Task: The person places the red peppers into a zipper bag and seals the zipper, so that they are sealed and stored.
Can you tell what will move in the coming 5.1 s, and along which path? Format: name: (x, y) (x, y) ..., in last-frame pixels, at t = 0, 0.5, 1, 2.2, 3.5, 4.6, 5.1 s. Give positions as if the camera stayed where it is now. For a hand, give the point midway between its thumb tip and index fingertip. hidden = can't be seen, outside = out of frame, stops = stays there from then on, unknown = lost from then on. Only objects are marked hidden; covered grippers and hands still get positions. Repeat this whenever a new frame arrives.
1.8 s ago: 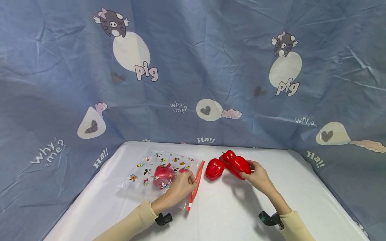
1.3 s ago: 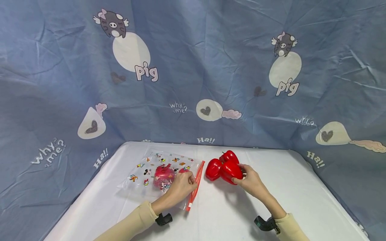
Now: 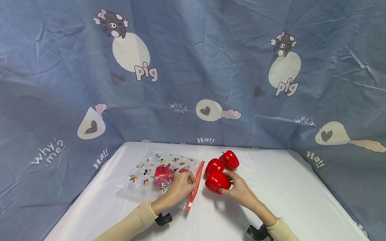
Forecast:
red bell pepper: (217, 182) (212, 185) (209, 187) (203, 189) (198, 187) (194, 184) (191, 181)
right hand: (217, 181) (213, 185) (209, 186) (203, 188) (199, 185) (194, 183) (192, 182)

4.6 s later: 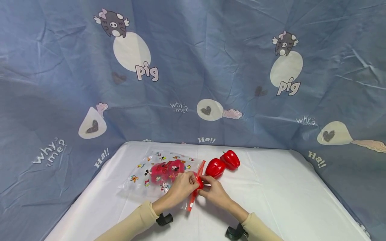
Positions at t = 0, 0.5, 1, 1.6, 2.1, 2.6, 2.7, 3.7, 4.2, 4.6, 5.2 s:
red bell pepper: (194, 184) (192, 181) (189, 179) stops
right hand: (195, 183) (193, 181) (192, 180) (192, 182) (192, 182) (194, 183) (195, 183) (201, 183) (205, 180) (209, 177) (218, 169)

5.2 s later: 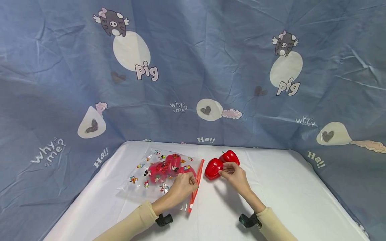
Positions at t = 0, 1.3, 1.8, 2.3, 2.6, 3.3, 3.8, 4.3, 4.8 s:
right hand: (218, 169) (231, 160) (232, 160) (231, 161) (231, 162) (233, 162) (235, 163) stops

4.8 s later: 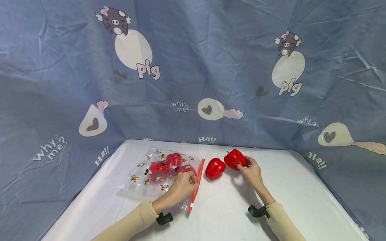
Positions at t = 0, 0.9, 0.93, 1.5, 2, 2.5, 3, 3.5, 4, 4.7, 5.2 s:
red bell pepper: (235, 160) (229, 160) (228, 160) (219, 166) (214, 175) (211, 182) (207, 185) (204, 186) (201, 186) (198, 186) (194, 184)
right hand: (238, 161) (231, 161) (230, 161) (221, 166) (215, 174) (212, 180) (208, 183) (205, 184) (202, 184) (201, 182) (197, 183)

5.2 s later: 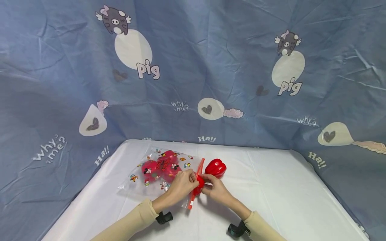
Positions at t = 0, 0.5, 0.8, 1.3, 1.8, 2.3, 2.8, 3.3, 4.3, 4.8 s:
red bell pepper: (194, 183) (192, 182) (188, 179) (185, 175) (184, 172) stops
right hand: (197, 182) (195, 182) (190, 183) (191, 180) (191, 179) (191, 177) (191, 177) (194, 181) (207, 183) (213, 178)

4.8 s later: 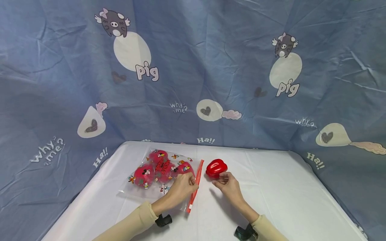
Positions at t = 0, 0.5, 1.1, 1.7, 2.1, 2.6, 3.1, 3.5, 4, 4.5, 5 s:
red bell pepper: (217, 169) (216, 169) (218, 168) (219, 169) (219, 170) (218, 173) (214, 178) (210, 181) (207, 183) (205, 187) (202, 188)
right hand: (212, 179) (217, 171) (217, 171) (219, 171) (220, 172) (220, 174) (216, 179) (212, 181) (208, 184) (205, 186) (202, 187)

